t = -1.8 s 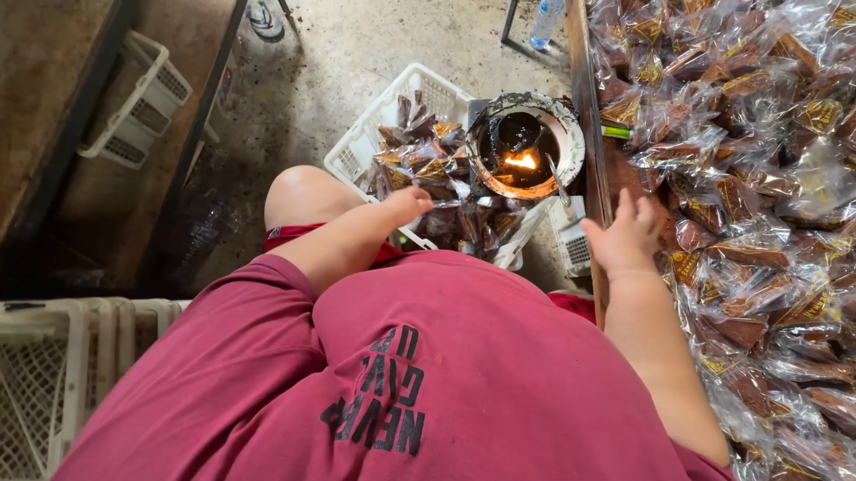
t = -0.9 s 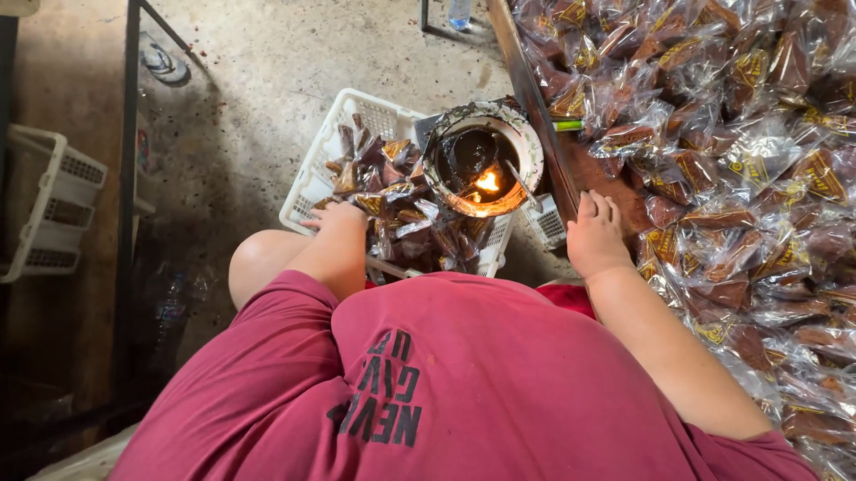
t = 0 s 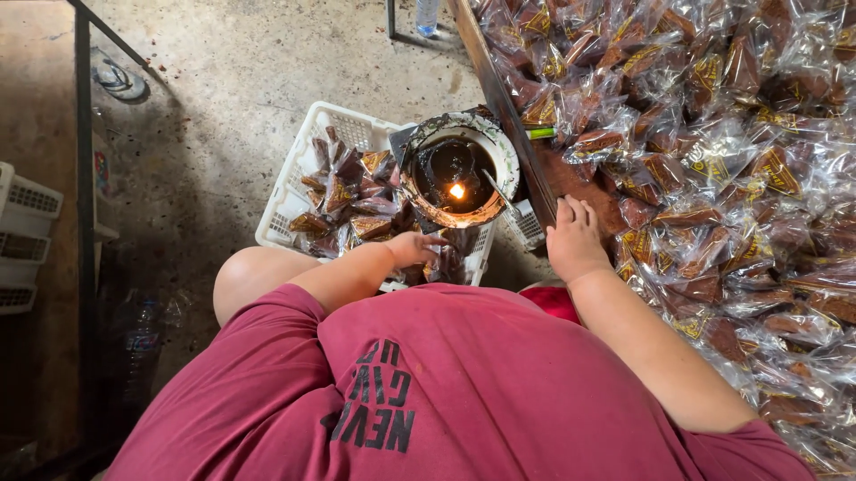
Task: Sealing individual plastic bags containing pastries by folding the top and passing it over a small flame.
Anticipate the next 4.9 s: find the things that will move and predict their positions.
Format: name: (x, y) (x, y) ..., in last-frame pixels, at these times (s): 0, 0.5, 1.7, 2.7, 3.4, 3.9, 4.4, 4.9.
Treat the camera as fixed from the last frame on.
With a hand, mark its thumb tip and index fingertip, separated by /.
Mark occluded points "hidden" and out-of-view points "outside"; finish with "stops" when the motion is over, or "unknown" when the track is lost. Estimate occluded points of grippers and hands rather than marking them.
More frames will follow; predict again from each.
pastry in clear plastic bag: hidden hidden (715, 189) (423, 272) (439, 265) (429, 254) (405, 247) hidden
left hand: (436, 260)/(447, 244) (422, 273)/(418, 271) (386, 254)/(394, 249) (408, 260)/(404, 255) (432, 263)/(430, 240) (427, 264)/(426, 244) (402, 255)/(395, 237) (411, 266)/(411, 259)
right hand: (550, 230)/(563, 201) (551, 231)/(564, 203) (698, 200)/(716, 195) (450, 257)/(450, 259) (453, 237)/(452, 247) (439, 252)/(444, 256) (620, 199)/(639, 188) (620, 235)/(643, 198)

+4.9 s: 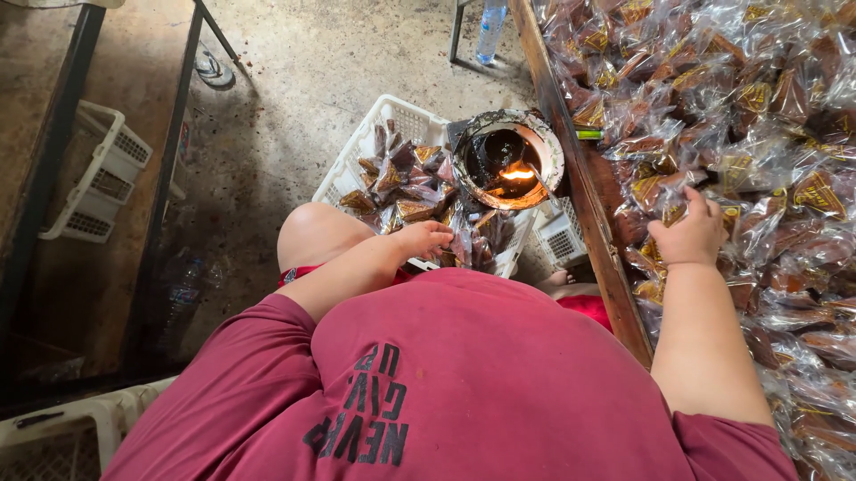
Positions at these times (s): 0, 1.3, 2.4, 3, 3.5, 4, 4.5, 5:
pastry in clear plastic bag: (679, 207) (476, 238) (494, 222) (459, 225) hidden hidden hidden hidden
pastry in clear plastic bag: hidden hidden hidden hidden (647, 167) (467, 239) (464, 231) (473, 227)
left hand: (451, 236)/(451, 233) (466, 231)/(470, 215) (471, 252)/(475, 253) (454, 231)/(452, 217) (457, 225)/(463, 220) (464, 241)/(467, 222) (465, 226)/(464, 218) (462, 212)/(463, 204)
right hand: (659, 223)/(685, 191) (494, 222)/(494, 234) (506, 188)/(505, 206) (519, 198)/(525, 204) (659, 178)/(658, 170) (484, 228)/(496, 194) (471, 227)/(496, 180) (498, 214)/(498, 224)

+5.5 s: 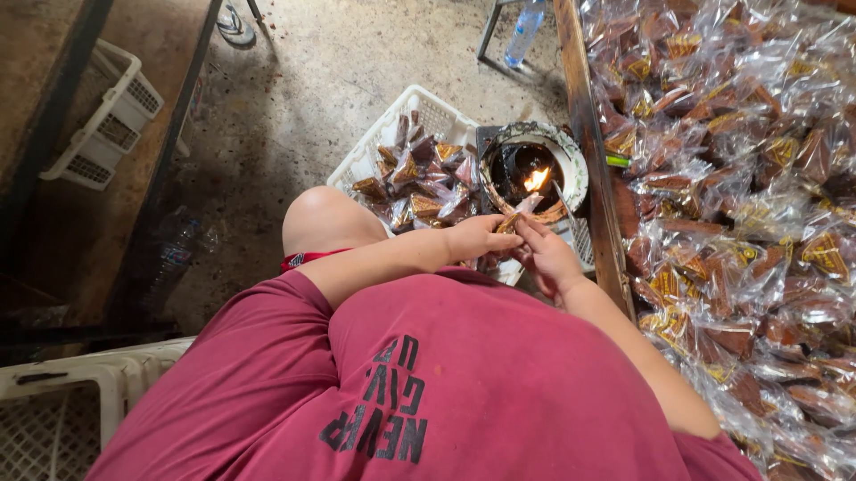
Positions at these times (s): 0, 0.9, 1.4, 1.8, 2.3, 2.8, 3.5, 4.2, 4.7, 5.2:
pastry in clear plastic bag: (512, 222) (520, 231) (462, 218) hidden hidden hidden hidden hidden hidden hidden
pastry in clear plastic bag: hidden hidden hidden hidden (670, 185) (698, 189) (528, 248) (527, 233) (524, 247) (522, 250)
left hand: (527, 249)/(519, 240) (495, 231)/(492, 246) (462, 204)/(457, 200) (436, 193)/(432, 191) (432, 210)/(429, 214) (447, 216)/(442, 213) (529, 238)/(522, 231) (543, 261)/(521, 244) (540, 237)/(533, 241) (527, 238)/(524, 237)
right hand: (519, 221)/(515, 219) (527, 207)/(527, 219) (522, 222)/(515, 230) (587, 222)/(588, 218) (664, 203)/(694, 165) (714, 183)/(719, 183) (560, 215)/(565, 193) (585, 201)/(582, 209) (557, 210)/(543, 222) (538, 224)/(541, 233)

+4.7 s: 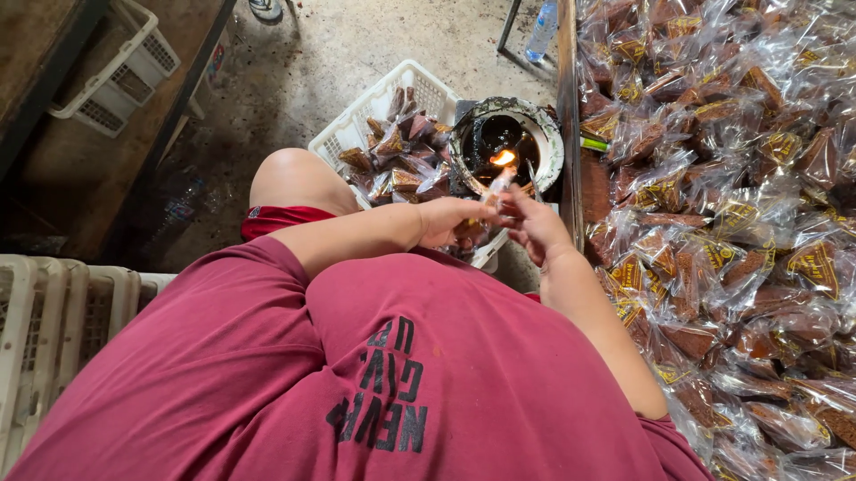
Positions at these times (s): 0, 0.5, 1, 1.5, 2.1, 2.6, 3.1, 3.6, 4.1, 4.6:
pastry in clear plastic bag: (655, 191) (655, 191) (650, 186) (655, 188) (463, 218) (453, 220) (459, 210) (458, 217) (479, 216) (470, 211)
left hand: (496, 213)/(492, 219) (481, 212)/(483, 213) (438, 189)/(435, 178) (446, 196)/(451, 184) (464, 217)/(467, 191) (469, 203)/(476, 197) (465, 205)/(466, 190) (467, 199)/(462, 204) (481, 235)/(476, 214) (485, 195)/(490, 214)
right hand: (513, 185)/(501, 198) (495, 199)/(501, 211) (604, 196)/(659, 175) (634, 203)/(656, 197) (482, 211)/(483, 206) (467, 221)/(475, 212) (486, 208)/(492, 211) (473, 224)/(481, 208) (548, 187)/(542, 198) (524, 194)/(522, 190)

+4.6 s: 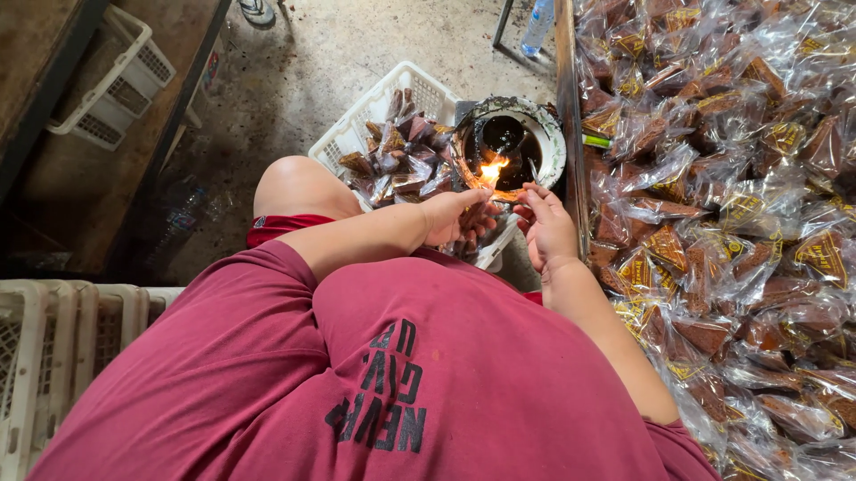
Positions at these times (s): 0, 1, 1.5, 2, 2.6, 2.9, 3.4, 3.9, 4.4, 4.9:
pastry in clear plastic bag: (476, 208) (426, 183) hidden hidden hidden hidden hidden hidden hidden hidden
pastry in clear plastic bag: hidden (615, 185) (620, 190) (488, 208) (488, 223) (484, 207) (481, 212) (480, 226) (422, 173) hidden
pastry in clear plastic bag: hidden hidden hidden (659, 211) (659, 211) (659, 211) (659, 211) (659, 211) (656, 209) (526, 183)
left hand: (490, 192)/(495, 211) (438, 184)/(422, 172) (475, 203)/(480, 200) (480, 213)/(480, 197) (485, 237)/(490, 201) (492, 215)/(489, 216) (496, 199)/(494, 221) (487, 214)/(489, 209) (425, 177)/(427, 169) (461, 173)/(488, 207)
right hand: (529, 190)/(527, 186) (593, 208)/(607, 194) (631, 181)/(630, 173) (515, 197)/(538, 166) (496, 213)/(499, 222) (557, 185)/(549, 195) (523, 192)/(514, 193) (492, 219)/(497, 226) (624, 221)/(626, 206) (555, 197)/(547, 208)

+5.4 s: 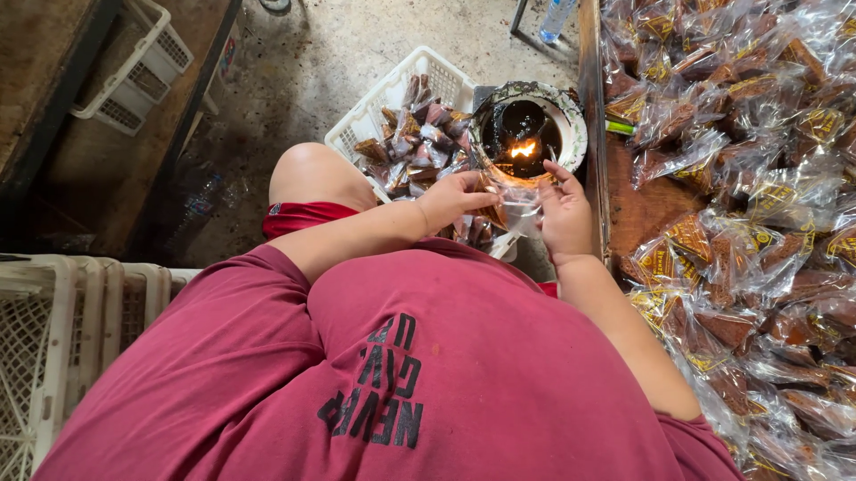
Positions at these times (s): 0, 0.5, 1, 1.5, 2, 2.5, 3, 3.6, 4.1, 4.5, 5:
pastry in clear plastic bag: (508, 204) (504, 203) (496, 197) (506, 199) (416, 152) hidden hidden hidden hidden hidden hidden
pastry in clear plastic bag: (678, 160) (678, 160) (678, 160) (678, 160) (675, 170) (659, 152) (496, 221) (491, 204) (499, 200) (501, 198) (494, 216)
left hand: (492, 196)/(492, 184) (496, 213)/(496, 179) (509, 195)/(508, 204) (499, 204)/(497, 178) (438, 161)/(407, 147) (487, 205)/(496, 198) (492, 204)/(494, 201) (474, 188)/(472, 184) (501, 219)/(500, 214) (505, 214)/(505, 217) (496, 202)/(502, 192)
right hand: (544, 179)/(547, 163) (522, 190)/(523, 208) (563, 174)/(557, 177) (530, 189)/(527, 200) (627, 173)/(649, 163) (670, 178)/(690, 169) (531, 198)/(538, 212) (519, 194)/(525, 196) (581, 172)/(566, 182) (527, 186)/(519, 187) (510, 196)/(513, 211)

